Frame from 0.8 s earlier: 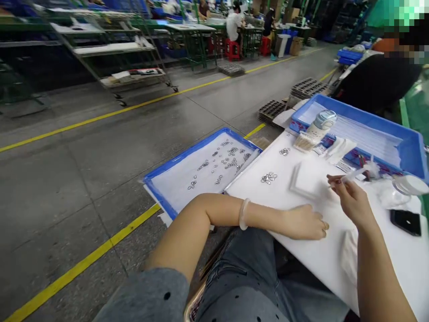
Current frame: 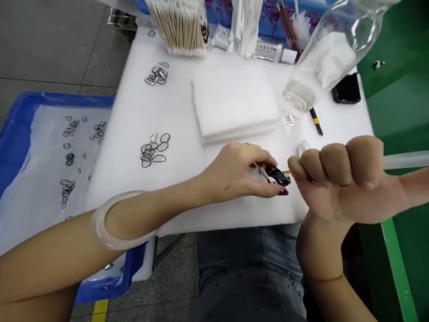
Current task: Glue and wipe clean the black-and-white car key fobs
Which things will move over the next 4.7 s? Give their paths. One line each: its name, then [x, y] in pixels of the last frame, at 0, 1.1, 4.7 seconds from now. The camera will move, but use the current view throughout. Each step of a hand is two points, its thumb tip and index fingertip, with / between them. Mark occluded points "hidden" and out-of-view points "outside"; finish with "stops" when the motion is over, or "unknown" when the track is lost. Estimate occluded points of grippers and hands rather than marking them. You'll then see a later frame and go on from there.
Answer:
black-and-white car-shaped key fob: [275, 174] [275, 177] [267, 184]
glue syringe: [375, 163] [318, 170] [253, 66]
black tweezers with yellow band: [315, 121] [315, 121] [322, 110]

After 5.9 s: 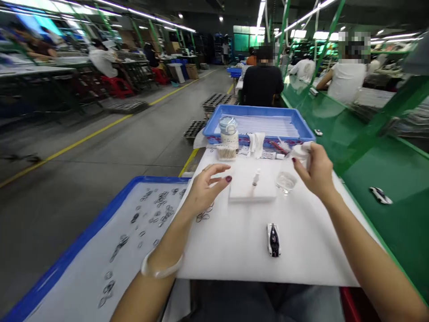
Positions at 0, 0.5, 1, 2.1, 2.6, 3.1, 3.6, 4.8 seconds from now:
clear plastic bottle with white cap: [294, 170] [315, 173] hidden [308, 169] stops
white wiping cloth: [301, 156] [323, 186] hidden [313, 260] [301, 246] [286, 243] [290, 242] [298, 239]
small black-rimmed clear lens: hidden hidden hidden [239, 230] [264, 239] [264, 240] [266, 240] [274, 238]
left hand: [232, 179]/[231, 170] [207, 213]/[211, 212] [209, 222]/[213, 224] [239, 226]/[239, 227] [266, 238]/[267, 236] [267, 240]/[265, 237] [268, 241]/[268, 236] [270, 243]/[276, 236]
right hand: [296, 158]/[300, 146] [331, 169]/[333, 171] unknown

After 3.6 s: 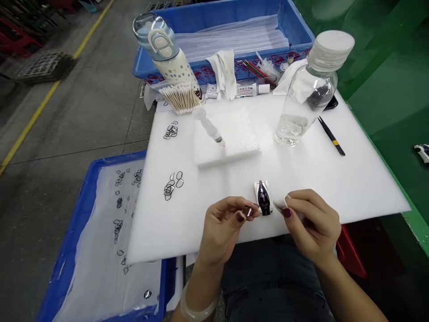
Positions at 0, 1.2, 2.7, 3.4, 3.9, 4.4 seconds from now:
white wiping cloth: [283, 206] [293, 196] [281, 197] [281, 198] [286, 199] [285, 197]
small black-rimmed clear lens: [248, 212] [263, 200] hidden hidden hidden hidden
left hand: [251, 213]/[251, 206] [259, 206]/[265, 198] [258, 203]/[257, 202] [259, 202]/[259, 189] [271, 211]/[263, 183] [266, 208]/[263, 183]
right hand: [284, 206]/[278, 205] [286, 192]/[282, 191] [274, 197]/[274, 196] stops

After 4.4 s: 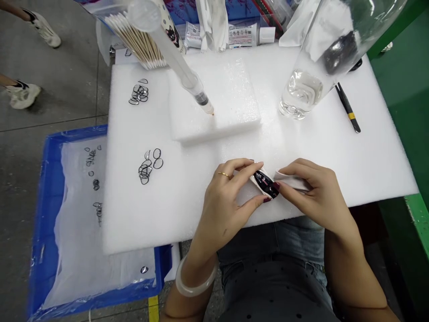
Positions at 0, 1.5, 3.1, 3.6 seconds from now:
black-and-white car-shaped key fob: [265, 184] [352, 157] hidden hidden
black-and-white car-shaped key fob: outside outside [284, 182] [284, 183]
glue syringe: [180, 64] [180, 64] hidden [374, 176]
white wiping cloth: [290, 181] [329, 114] stops
left hand: [267, 193]/[264, 164] [246, 199]/[242, 157] [295, 190]/[286, 168] [294, 192]/[286, 170]
right hand: [279, 182]/[278, 178] [348, 167]/[373, 134] unknown

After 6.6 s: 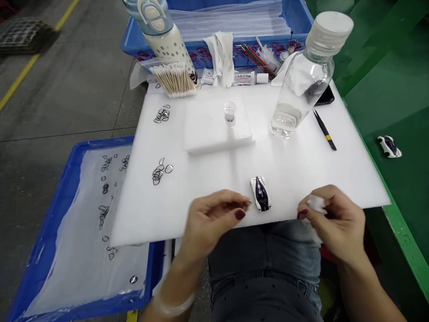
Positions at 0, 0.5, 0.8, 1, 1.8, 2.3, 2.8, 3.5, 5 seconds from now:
black-and-white car-shaped key fob: [261, 193] [261, 193] [261, 193] [261, 193] [262, 190] [260, 192] [260, 191] [260, 196] [369, 171]
white wiping cloth: [314, 211] [251, 207] [279, 198] [255, 206] [285, 195] [280, 197] [281, 196] [276, 203] [309, 156]
small black-rimmed clear lens: [246, 207] [237, 209] [244, 209] [240, 209] [265, 200] hidden hidden hidden hidden
left hand: [244, 208]/[244, 200] [248, 210]/[245, 203] [248, 211]/[246, 204] [250, 210]/[244, 205] [262, 204]/[270, 196] [257, 198]/[259, 188] [256, 199]/[259, 189] [261, 202]/[266, 187] [253, 195]/[249, 177]
right hand: [300, 206]/[308, 204] [258, 218]/[246, 211] [277, 208]/[268, 201] [258, 216]/[249, 214] [277, 195]/[273, 191] [272, 195]/[269, 191] [270, 195]/[268, 192] [272, 206]/[267, 200] [360, 174]/[383, 153]

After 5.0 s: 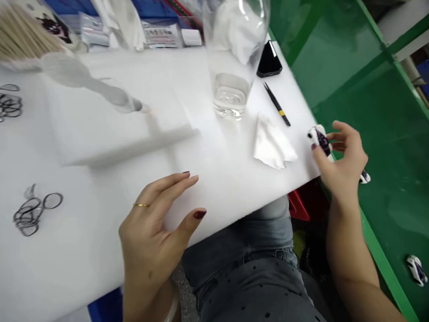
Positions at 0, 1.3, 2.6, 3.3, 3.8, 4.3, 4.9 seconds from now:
black-and-white car-shaped key fob: [320, 141] [369, 185] [369, 185] [369, 185] [369, 185] [369, 185] hidden
black-and-white car-shaped key fob: [364, 177] [207, 218] [230, 193] [231, 194] [230, 195] [226, 199] [224, 200]
glue syringe: [101, 88] [101, 88] [219, 209] [237, 199] [256, 192] hidden [121, 83]
left hand: [204, 201]/[196, 179] [191, 238]/[207, 206] [219, 210]/[205, 202] [218, 210]/[202, 196] [220, 214]/[202, 194] [224, 222]/[204, 195] [223, 226]/[202, 194]
right hand: [314, 146]/[330, 121] [210, 37]/[185, 74] unknown

